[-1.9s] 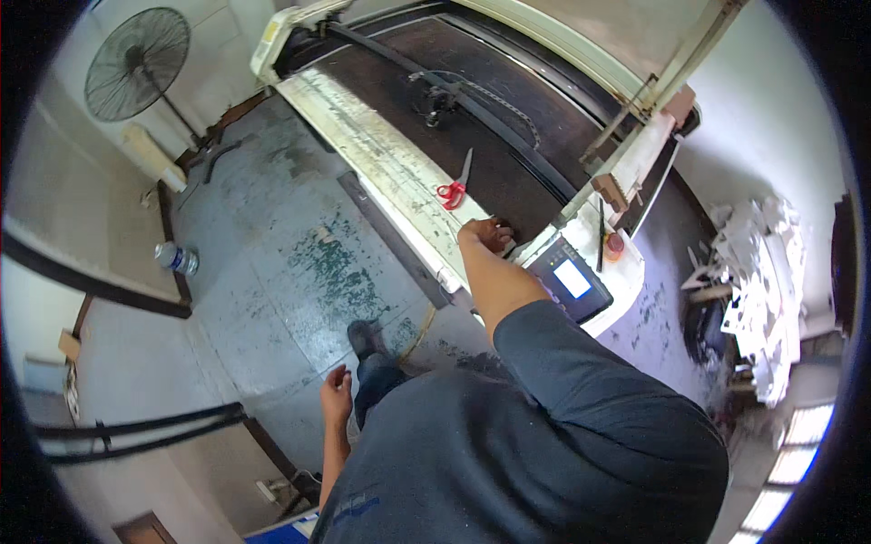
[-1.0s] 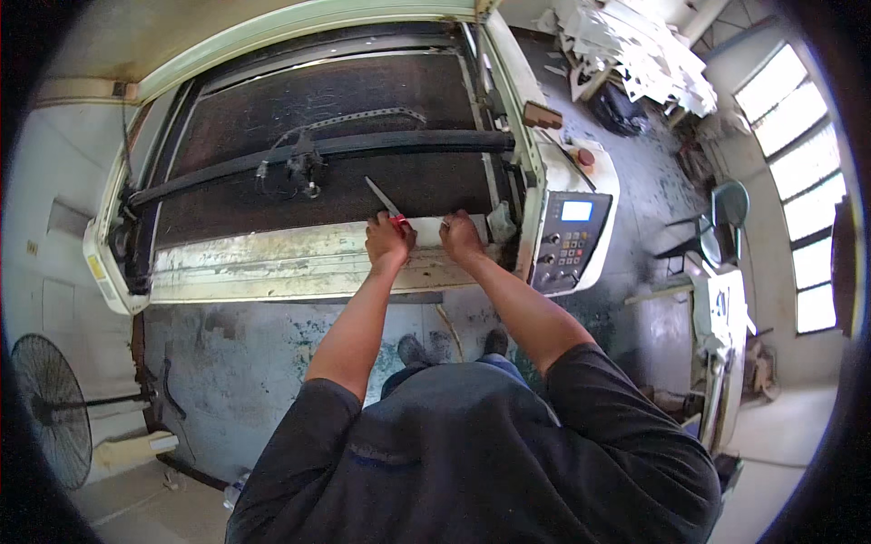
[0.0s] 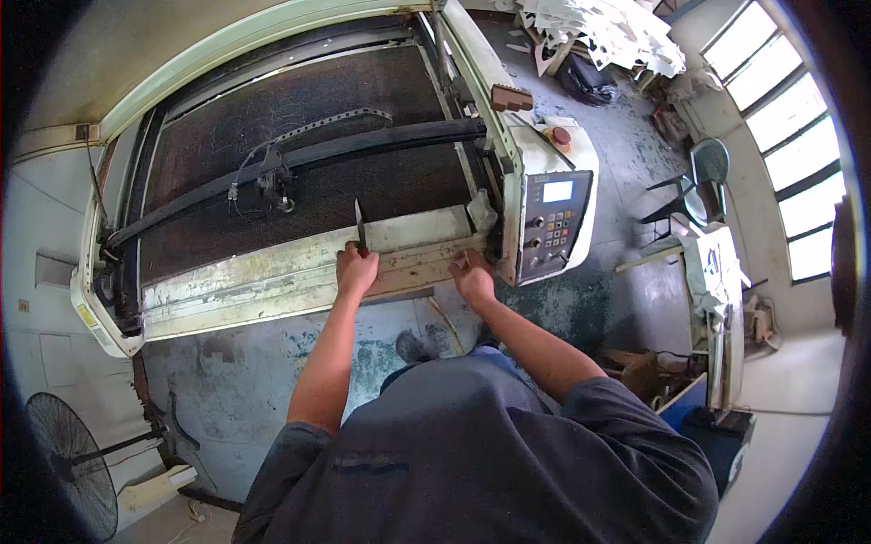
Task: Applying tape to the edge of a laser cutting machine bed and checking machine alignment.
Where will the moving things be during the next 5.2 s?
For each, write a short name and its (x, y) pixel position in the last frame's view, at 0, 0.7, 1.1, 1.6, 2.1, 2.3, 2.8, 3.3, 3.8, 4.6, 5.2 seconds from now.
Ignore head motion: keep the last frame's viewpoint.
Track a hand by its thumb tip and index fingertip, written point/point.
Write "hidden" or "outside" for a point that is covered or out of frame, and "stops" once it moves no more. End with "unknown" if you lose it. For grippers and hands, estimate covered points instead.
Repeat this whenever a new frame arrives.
red-handled scissors: (362, 235) (398, 270) (404, 278) (403, 310) (463, 316) (601, 310) (652, 329) (662, 386) hidden hidden hidden
worn whitish paintbrush: (480, 212) (480, 212) (503, 227) (541, 253) (596, 294) (656, 309) (646, 387) hidden hidden hidden hidden
left hand: (372, 255)/(358, 249) (393, 252)/(411, 258) (404, 259)/(413, 265) (404, 296)/(410, 293) (476, 310)/(465, 297) (599, 303)/(601, 292) (641, 338)/(640, 331) (656, 382)/(660, 384) (649, 399)/(644, 400) (673, 309)/(672, 305) (555, 154)/(555, 138)
right hand: (451, 265)/(459, 252) (407, 287)/(415, 262) (462, 234)/(465, 221) (453, 223)/(450, 219) (561, 297)/(556, 293) (641, 315)/(637, 310) (634, 391)/(632, 392) (622, 415)/(623, 412) (616, 414)/(620, 411) (627, 378)/(619, 385) (641, 286)/(638, 294)

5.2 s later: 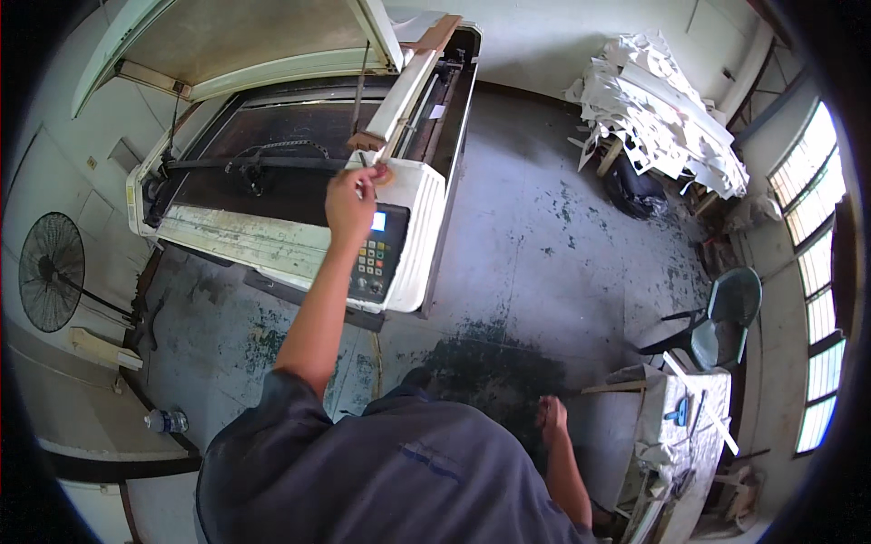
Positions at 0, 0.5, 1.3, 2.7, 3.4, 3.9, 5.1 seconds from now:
brown stepped wooden block: (365, 141) (373, 144) (486, 195) hidden hidden hidden hidden
thin flat metal tool: (363, 163) (369, 180) (527, 376) (489, 514) hidden hidden hidden
left hand: (368, 185)/(371, 171) (368, 155)/(384, 136) (478, 212)/(492, 182) (497, 513)/(502, 513) (538, 284)/(539, 279) (600, 235)/(598, 232) (679, 196)/(675, 197)
right hand: (548, 397)/(541, 404) (365, 210)/(392, 210) (509, 394)/(506, 399) (436, 517)/(436, 515) (563, 433)/(564, 428) (668, 322)/(671, 317) (729, 253)/(727, 252)

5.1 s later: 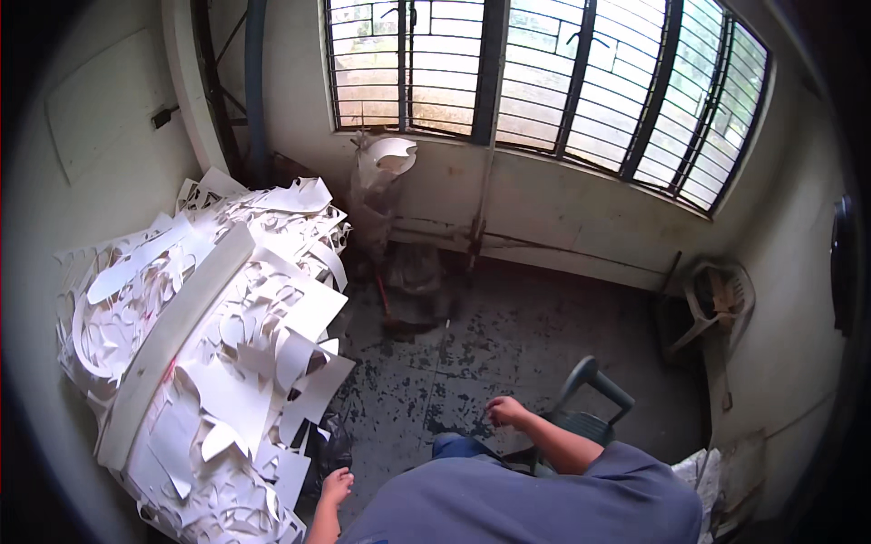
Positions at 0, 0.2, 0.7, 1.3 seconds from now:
left hand: (353, 481)/(349, 476) (349, 457)/(345, 452) (382, 453)/(378, 456) (380, 457)/(377, 464)
right hand: (491, 414)/(485, 414) (469, 352)/(469, 354) (413, 192)/(413, 193) (404, 163)/(396, 167)

